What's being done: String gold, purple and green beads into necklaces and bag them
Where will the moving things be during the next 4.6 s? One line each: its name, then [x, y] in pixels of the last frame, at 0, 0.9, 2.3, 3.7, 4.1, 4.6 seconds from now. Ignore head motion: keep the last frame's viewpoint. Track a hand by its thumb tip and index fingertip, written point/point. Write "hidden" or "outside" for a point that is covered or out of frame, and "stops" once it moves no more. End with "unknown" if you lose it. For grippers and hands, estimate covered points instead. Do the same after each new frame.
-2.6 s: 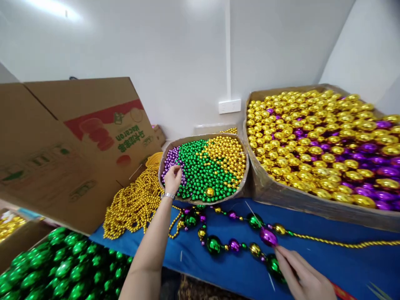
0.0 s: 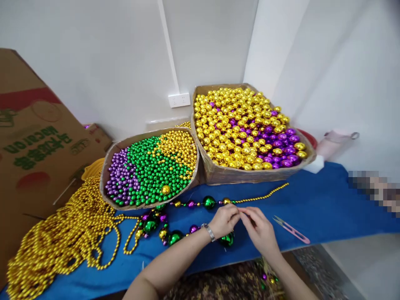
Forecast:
gold, purple and green bead necklace: [194, 227] [212, 233] [210, 233] [194, 241] [191, 253] [193, 294]
long beading needle: hidden [319, 209] [337, 216] stops
left hand: [241, 214]/[244, 219] [236, 195]/[237, 200] [235, 189]/[234, 194] [236, 201]/[234, 206] [242, 202]/[239, 205] [234, 205]/[234, 206]
right hand: [243, 215]/[240, 210] [321, 197]/[325, 196] [278, 186]/[274, 185] [255, 202]/[253, 211] [258, 154]/[259, 170] [277, 85]/[290, 121]

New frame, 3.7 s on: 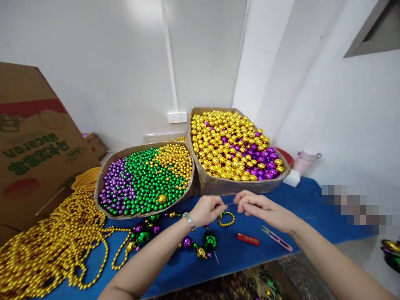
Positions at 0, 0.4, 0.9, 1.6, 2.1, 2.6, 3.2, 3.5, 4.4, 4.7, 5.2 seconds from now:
gold, purple and green bead necklace: [189, 242] [188, 247] [191, 271] [200, 270] [196, 264] [196, 257] [196, 258] [197, 260] [196, 254] stops
left hand: [227, 206]/[225, 211] [232, 205]/[229, 209] [225, 207]/[224, 209] [230, 212]/[230, 216] [220, 207]/[222, 207] [214, 216]/[233, 211] [219, 211]/[221, 203] [217, 218]/[230, 213] [194, 204]/[195, 213] [200, 202]/[200, 211] [208, 201]/[208, 209]
right hand: [241, 203]/[240, 212] [240, 161]/[241, 173] [244, 122]/[250, 141] [199, 193]/[199, 192] [227, 220]/[224, 225] [218, 216]/[213, 225] [224, 227]/[223, 232] [223, 207]/[218, 211] [218, 218]/[219, 227] [238, 200]/[236, 210] [229, 205]/[224, 195]

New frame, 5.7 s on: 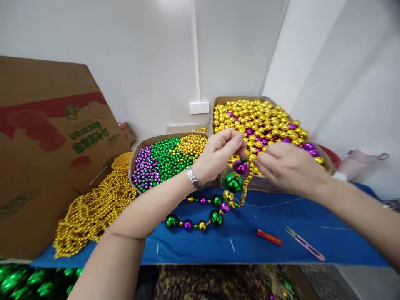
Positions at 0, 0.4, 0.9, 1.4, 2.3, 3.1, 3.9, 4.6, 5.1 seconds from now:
gold, purple and green bead necklace: [225, 204] [209, 185] [222, 207] [227, 227] [223, 221] [215, 230] [206, 228] [208, 225] [208, 225]
left hand: [248, 133]/[241, 147] [229, 41]/[246, 66] [220, 135]/[213, 148] [249, 181]/[243, 188] [234, 183]/[229, 191] [222, 195]/[221, 202] [208, 197]/[209, 203] [208, 199]/[206, 202] [208, 198]/[211, 202]
right hand: [255, 160]/[267, 169] [266, 97]/[294, 109] [238, 157]/[249, 164] [242, 185]/[254, 185] [237, 191]/[229, 183] [230, 213]/[225, 208] [218, 198]/[217, 202] [214, 194]/[214, 197] [216, 198]/[217, 205]

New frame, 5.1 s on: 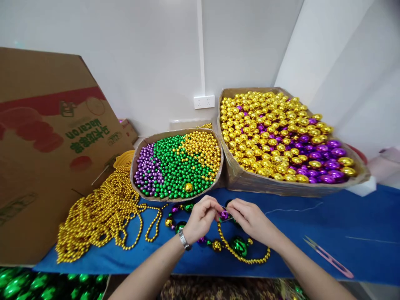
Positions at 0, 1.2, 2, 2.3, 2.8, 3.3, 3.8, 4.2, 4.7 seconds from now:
gold, purple and green bead necklace: [220, 240] [221, 235] [224, 237] [223, 238] [223, 238] [225, 240] [226, 238] [228, 238] [232, 243]
left hand: [219, 208]/[222, 212] [208, 199]/[217, 206] [223, 199]/[224, 205] [222, 198]/[224, 202] [223, 203]/[225, 207] [224, 203]/[226, 207] [212, 197]/[212, 205] [217, 206]/[217, 214] [249, 217]/[251, 217]
right hand: [228, 208]/[229, 216] [252, 211]/[248, 215] [229, 205]/[222, 202] [229, 208]/[224, 209] [226, 206]/[222, 211] [233, 210]/[233, 213] [264, 199]/[259, 204] [251, 208]/[251, 211] [257, 209]/[253, 215]

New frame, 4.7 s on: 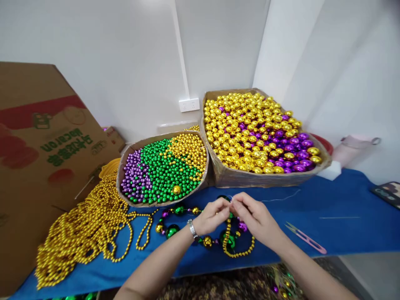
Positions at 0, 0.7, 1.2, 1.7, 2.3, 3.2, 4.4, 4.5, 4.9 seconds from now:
gold, purple and green bead necklace: [216, 238] [220, 231] [216, 234] [216, 235] [215, 236] [213, 237] [206, 227] [205, 225] [204, 222]
pink thread snips: [307, 238] [301, 226] [256, 223] [266, 212] [302, 236] stops
red lighter: [273, 236] [273, 236] [273, 236] [273, 236] [264, 223] [253, 215] [271, 238] [270, 238] [268, 244]
left hand: [230, 211]/[233, 211] [239, 216]/[248, 211] [243, 220]/[250, 206] [240, 221]/[247, 205] [239, 221]/[242, 202] [243, 227]/[247, 205] [248, 225]/[261, 208] [247, 225]/[260, 210] [249, 230]/[270, 218]
right hand: [235, 202]/[234, 209] [295, 223]/[294, 221] [265, 220]/[258, 220] [269, 215]/[264, 213] [268, 226]/[259, 222] [247, 211]/[252, 222] [260, 233]/[259, 225] [263, 234]/[260, 227] [265, 238]/[259, 232]

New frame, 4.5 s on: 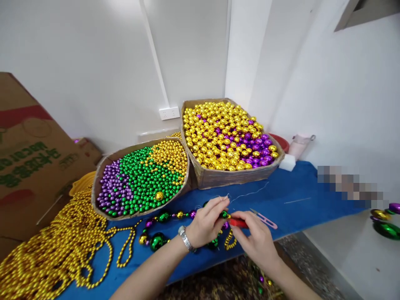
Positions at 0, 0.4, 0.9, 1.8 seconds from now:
gold, purple and green bead necklace: [184, 223] [183, 222] [183, 222] [193, 241]
red lighter: [238, 223] [236, 228] [237, 230] [232, 213]
left hand: [221, 217]/[229, 200] [222, 221]/[236, 206] [223, 219]/[233, 202] [229, 222]/[227, 193]
right hand: [234, 222]/[232, 216] [236, 225]/[230, 221] [237, 227]/[229, 218] [233, 207]/[238, 219]

